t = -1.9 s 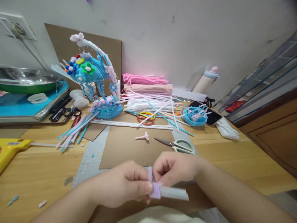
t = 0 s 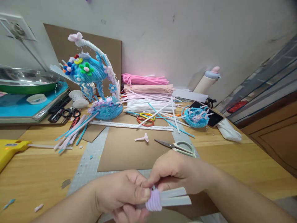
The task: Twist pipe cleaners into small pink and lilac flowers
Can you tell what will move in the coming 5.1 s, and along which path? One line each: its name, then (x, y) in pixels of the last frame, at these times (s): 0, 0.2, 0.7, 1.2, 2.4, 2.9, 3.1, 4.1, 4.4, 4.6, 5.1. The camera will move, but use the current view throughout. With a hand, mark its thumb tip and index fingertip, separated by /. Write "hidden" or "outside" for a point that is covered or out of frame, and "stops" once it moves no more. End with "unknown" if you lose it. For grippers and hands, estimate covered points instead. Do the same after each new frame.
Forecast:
lilac pipe cleaner: (154, 200) (154, 208) (142, 156) (143, 156) (147, 168) (147, 165) (147, 159) (149, 155) (144, 156) (148, 158) (149, 162)
pair of translucent glue sticks: (148, 200) (146, 209) (132, 178) (133, 179) (129, 182) (130, 181) (134, 179) (137, 177) (132, 178) (134, 175) (134, 180)
left hand: (151, 195)/(139, 217) (149, 195)/(143, 221) (147, 155)/(147, 166) (149, 157)/(149, 170) (150, 162)/(150, 178) (149, 159)/(147, 172) (149, 156)/(151, 166) (149, 153)/(148, 166) (146, 151)/(141, 165) (147, 150)/(145, 163) (153, 155)/(153, 168)
right hand: (156, 191)/(145, 192) (155, 198)/(151, 203) (145, 160)/(146, 165) (146, 163)/(148, 163) (147, 175)/(145, 180) (146, 169)/(149, 169) (146, 161)/(148, 161) (145, 159)/(148, 162) (149, 163)/(145, 165) (145, 155)/(145, 158) (146, 161)/(147, 164)

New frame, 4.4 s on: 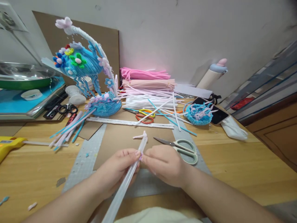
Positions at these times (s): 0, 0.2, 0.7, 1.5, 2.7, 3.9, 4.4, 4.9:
lilac pipe cleaner: (140, 156) (145, 158) (145, 163) (143, 163) (144, 149) (145, 178) (161, 165) (152, 156)
pair of translucent glue sticks: (126, 181) (127, 178) (128, 183) (126, 184) (129, 172) (124, 172) (105, 155) (102, 153)
left hand: (143, 151)/(137, 166) (144, 150)/(141, 164) (150, 156)/(150, 170) (149, 155)/(147, 172) (145, 153)/(140, 163) (136, 174)/(126, 186) (111, 155)/(103, 165) unknown
right hand: (146, 164)/(142, 166) (142, 155)/(142, 158) (142, 162)/(144, 165) (144, 159)/(142, 173) (147, 152)/(147, 155) (143, 180)/(144, 173) (152, 158)/(155, 153) (151, 147)/(147, 142)

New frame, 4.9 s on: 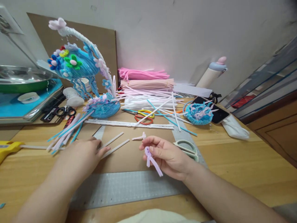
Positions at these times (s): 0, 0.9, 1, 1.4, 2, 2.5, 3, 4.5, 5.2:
lilac pipe cleaner: (150, 159) (138, 167) (138, 166) (140, 167) (141, 172) (141, 172) (141, 173) (142, 166) (146, 160)
right hand: (149, 150)/(145, 144) (141, 166)/(139, 165) (140, 166)/(141, 164) (141, 166)/(144, 160) (141, 167)/(142, 164) (147, 169)/(143, 170) (140, 172)/(142, 163) (139, 167)/(141, 158) (144, 160)/(146, 152)

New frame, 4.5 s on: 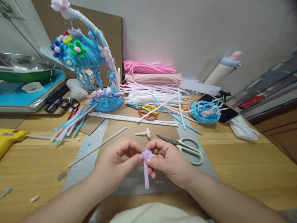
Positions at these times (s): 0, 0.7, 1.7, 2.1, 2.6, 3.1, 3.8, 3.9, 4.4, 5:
lilac pipe cleaner: (147, 161) (151, 156) (148, 160) (144, 148) (146, 155) (147, 151) (146, 150) (147, 152) (146, 150) (150, 155)
left hand: (144, 154)/(144, 155) (146, 161)/(148, 162) (146, 154)/(142, 155) (141, 149)/(138, 151) (147, 163)/(150, 147) (149, 157)/(147, 149) (148, 155)/(141, 150) (147, 156)/(142, 152) (144, 154)/(141, 150) (149, 155)/(148, 161)
right hand: (144, 162)/(145, 153) (149, 155)/(151, 148) (148, 159)/(145, 146) (149, 158)/(149, 149) (149, 160)/(149, 158) (150, 154)/(150, 152) (149, 155)/(154, 150) (147, 155)/(153, 154) (153, 153)/(151, 150) (157, 151)/(156, 150)

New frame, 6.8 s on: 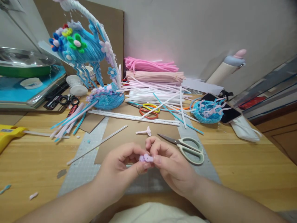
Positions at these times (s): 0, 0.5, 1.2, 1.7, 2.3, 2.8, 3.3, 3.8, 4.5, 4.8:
lilac pipe cleaner: (146, 159) (145, 157) (147, 158) (145, 151) (145, 156) (147, 155) (150, 164) stops
left hand: (153, 163)/(150, 161) (151, 160)/(150, 156) (147, 161)/(152, 159) (147, 152)/(144, 150) (148, 160)/(151, 157) (146, 153)/(145, 147) (146, 164)/(144, 164) (150, 170)/(149, 172) (155, 169)/(151, 163) (155, 167)/(150, 163)
right hand: (154, 159)/(156, 164) (150, 161)/(153, 166) (150, 159)/(158, 163) (152, 155)/(150, 157) (149, 158)/(153, 165) (155, 161)/(155, 164) (157, 169)/(153, 171) (157, 168)/(155, 170) (153, 156)/(153, 161) (150, 156)/(156, 165)

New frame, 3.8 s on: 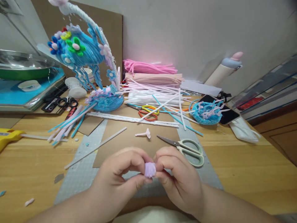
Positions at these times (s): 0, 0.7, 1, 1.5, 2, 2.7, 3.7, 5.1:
lilac pipe cleaner: (150, 170) (149, 170) (149, 170) (148, 165) (142, 168) (143, 166) (150, 168) (149, 166)
left hand: (150, 174)/(149, 177) (155, 173)/(151, 167) (155, 171)/(149, 167) (150, 165)/(144, 164) (138, 172)/(143, 170) (140, 165)/(142, 170) (141, 166)/(151, 167) (149, 169)/(149, 170)
right hand: (157, 172)/(155, 174) (153, 160)/(153, 165) (150, 159)/(155, 168) (155, 150)/(159, 159) (153, 171)/(148, 172) (157, 165)/(151, 169) (148, 160)/(156, 178) (155, 149)/(155, 157)

